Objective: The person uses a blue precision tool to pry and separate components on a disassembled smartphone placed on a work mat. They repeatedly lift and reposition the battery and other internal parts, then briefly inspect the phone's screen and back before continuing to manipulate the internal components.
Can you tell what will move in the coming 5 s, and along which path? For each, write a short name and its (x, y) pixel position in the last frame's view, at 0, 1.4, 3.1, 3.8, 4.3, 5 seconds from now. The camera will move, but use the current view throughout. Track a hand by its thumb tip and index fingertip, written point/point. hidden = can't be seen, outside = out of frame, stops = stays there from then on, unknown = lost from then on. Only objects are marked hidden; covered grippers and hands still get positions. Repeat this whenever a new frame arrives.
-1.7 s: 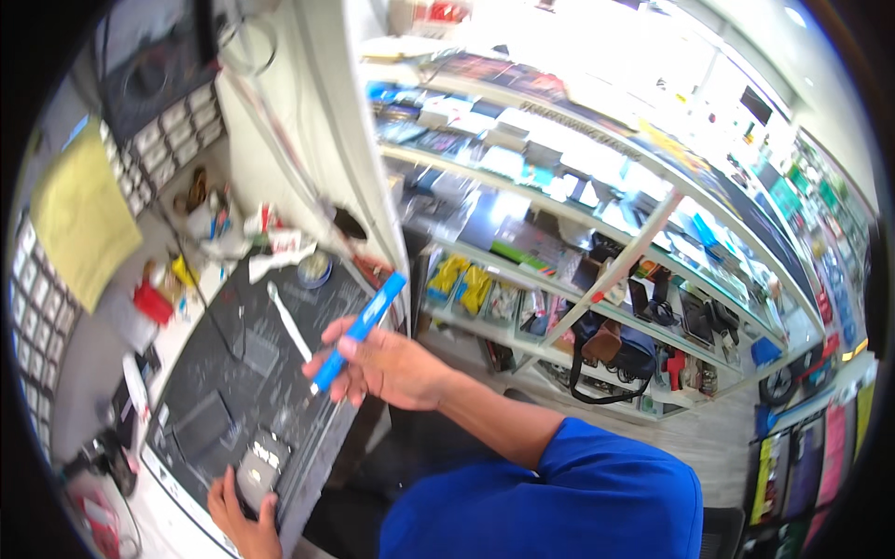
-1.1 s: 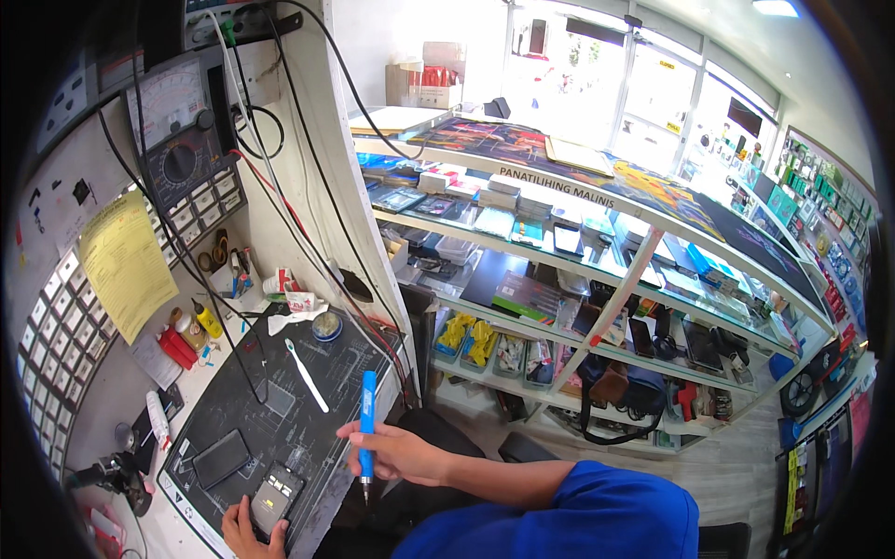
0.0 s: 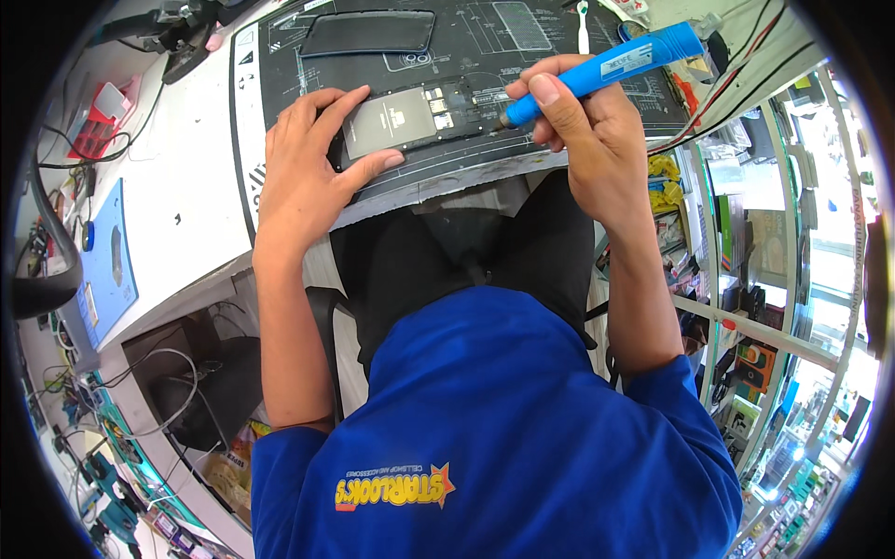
blue precision tool: (598, 75) (530, 69) (587, 6) (649, 66) (649, 77) (613, 76)
opened smartphone with exposed battery: (410, 119) (405, 119) (422, 110) (387, 123) (405, 129) (405, 129)
left hand: (391, 158)/(364, 91) (390, 162)/(367, 91) (419, 129)/(423, 100) (474, 138)/(468, 125) (419, 61)/(413, 54) (350, 35)/(350, 31)
right hand: (535, 72)/(521, 78) (492, 65)/(495, 68) (522, 7)/(518, 10) (594, 55)/(582, 51) (603, 66)/(586, 61) (553, 77)/(538, 77)

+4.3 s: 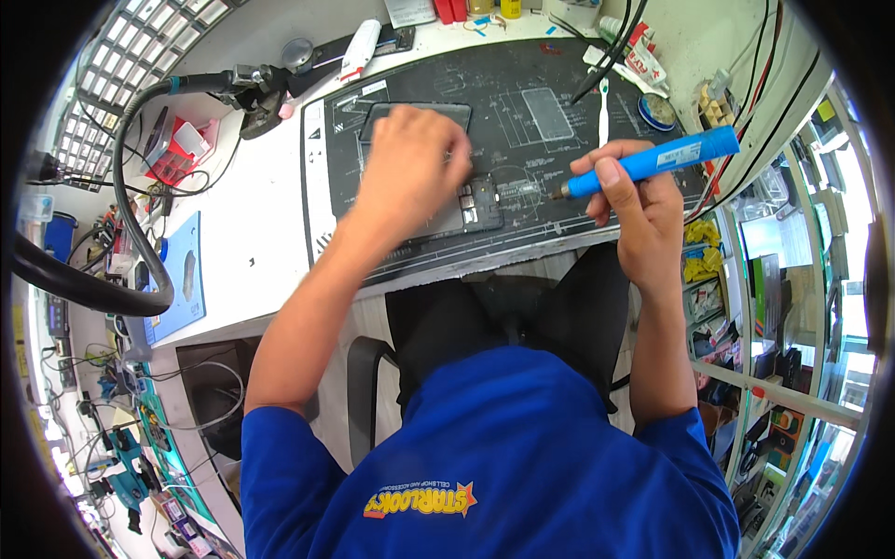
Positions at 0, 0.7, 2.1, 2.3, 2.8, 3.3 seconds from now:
blue precision tool: (645, 165) (611, 170) (559, 110) (557, 110) (541, 104) (542, 102)
left hand: (457, 154)/(453, 148) (401, 125)/(401, 121) (447, 258)/(429, 185) (448, 255)/(429, 186) (448, 256)/(428, 185) (452, 256)/(422, 180)
right hand: (599, 163)/(590, 155) (555, 178)/(548, 175) (505, 131)/(513, 130) (506, 128)/(513, 129) (494, 126)/(503, 127) (498, 126)/(503, 123)

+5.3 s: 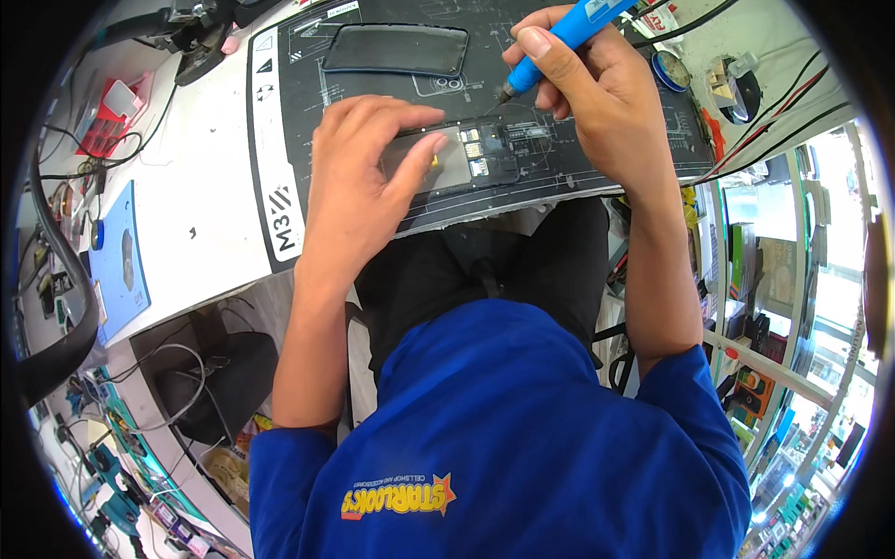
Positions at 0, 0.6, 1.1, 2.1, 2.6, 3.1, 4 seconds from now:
blue precision tool: (578, 28) (511, 36) (503, 38) (508, 36) (467, 41) (458, 41) (455, 41)
left hand: (426, 153)/(413, 114) (433, 208)/(380, 131) (435, 204)/(382, 129) (432, 194)/(383, 128) (416, 176)/(379, 127) unknown
right hand: (523, 37)/(519, 47) (459, 53)/(463, 65) (454, 61)/(463, 68) (457, 53)/(466, 70) (422, 62)/(430, 75) (415, 62)/(428, 75) (410, 63)/(424, 75)

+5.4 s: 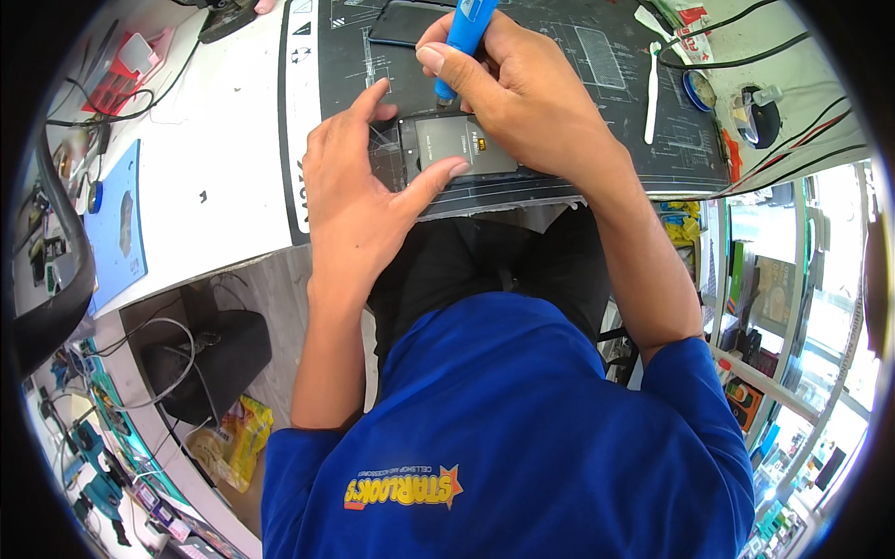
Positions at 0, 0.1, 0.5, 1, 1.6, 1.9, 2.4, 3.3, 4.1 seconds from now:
blue precision tool: (471, 22) (471, 23) (473, 24) (474, 22) (495, 15) (525, 20) (520, 23) (576, 23) (624, 38)
opened smartphone with exposed battery: (468, 144) (468, 145) (469, 145) (470, 146) (478, 148) (481, 146) (482, 147) (489, 148) (501, 147)
dark phone back cover with blue rim: (410, 24) (410, 24) (410, 24) (410, 24) (410, 24) (410, 24) (410, 24) (410, 24) (473, 33)
left hand: (460, 167)/(386, 89) (458, 173)/(381, 92) (461, 167)/(387, 85) (462, 167)/(388, 88) (428, 138)/(410, 109) (428, 134)/(411, 109) (429, 136)/(410, 111) (427, 109)/(422, 103) (437, 27)/(428, 25)
right hand: (427, 46)/(437, 56) (427, 47)/(438, 56) (431, 49)/(441, 58) (432, 48)/(440, 58) (453, 32)/(461, 46) (483, 38)/(491, 56) (478, 37)/(485, 53) (524, 24)/(518, 34) (576, 38)/(562, 38)

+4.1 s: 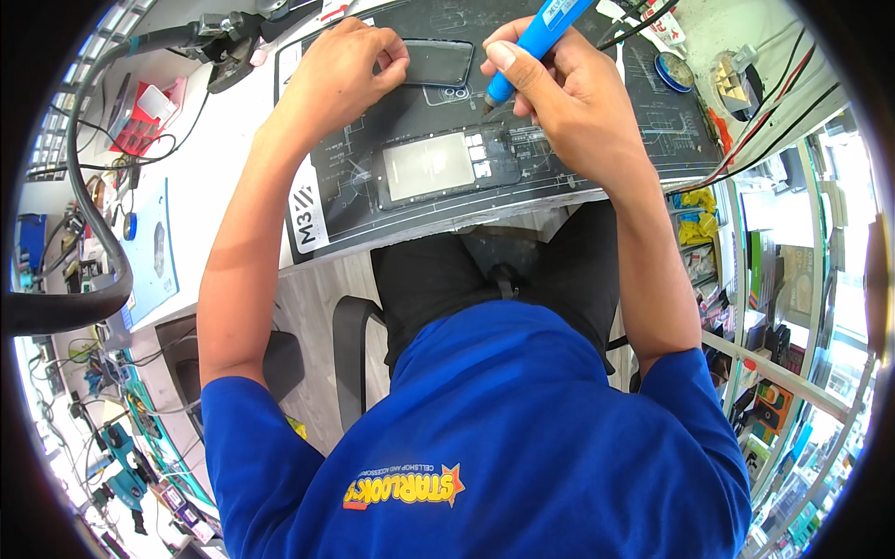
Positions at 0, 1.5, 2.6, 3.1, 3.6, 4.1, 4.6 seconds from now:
blue precision tool: (544, 34) (540, 37) (571, 40) (584, 39) (582, 36) (584, 36) (593, 38)
dark phone back cover with blue rim: (421, 63) (360, 87) (360, 87) (360, 87) (360, 87) (360, 87) (409, 76)
left hand: (397, 62)/(392, 60) (415, 128)/(414, 118) (460, 122)/(452, 112) (448, 125)/(444, 117) (452, 126)/(448, 119) (458, 126)/(453, 121) (405, 73)/(401, 67)
right hand: (490, 48)/(490, 50) (486, 55)/(489, 54) (515, 50)/(513, 48) (524, 49)/(524, 55) (521, 52)/(519, 54) (523, 51)/(523, 57) (528, 52)/(530, 58)

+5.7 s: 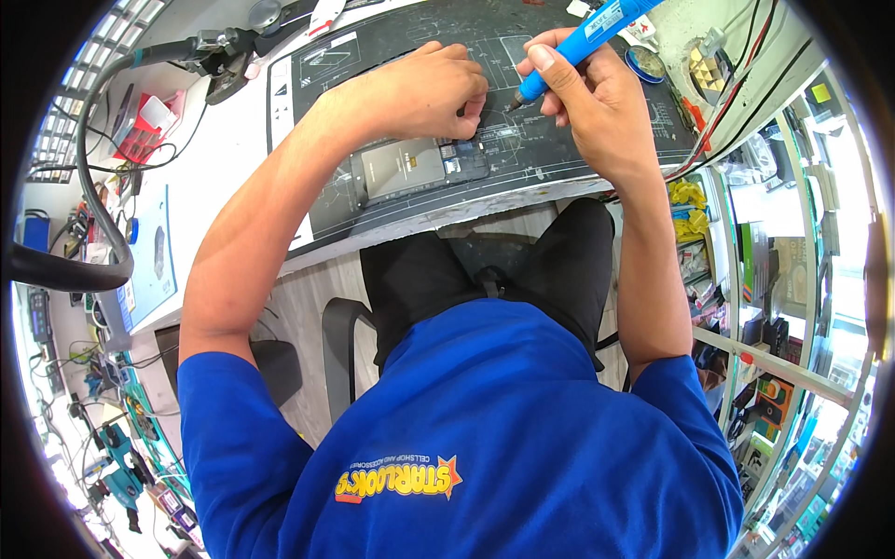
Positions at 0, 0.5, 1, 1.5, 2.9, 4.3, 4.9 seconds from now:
blue precision tool: (583, 41) (577, 38) (555, 41) (394, 91) (401, 119) (415, 106) (490, 67)
opened smartphone with exposed battery: (421, 162) (420, 163) (416, 164) (396, 170) (389, 170) (398, 168) (411, 164)
left hand: (463, 119)/(456, 112) (452, 110)/(447, 101) (357, 82)/(351, 75) (386, 213)/(350, 152) (391, 209)/(351, 149) (396, 202)/(386, 190) (391, 193)/(383, 187)
right hand: (529, 51)/(529, 56) (520, 51)/(523, 58) (496, 57)/(496, 55) (356, 129)/(367, 121) (366, 149)/(380, 143) (377, 126)/(388, 125) (428, 98)/(435, 99)

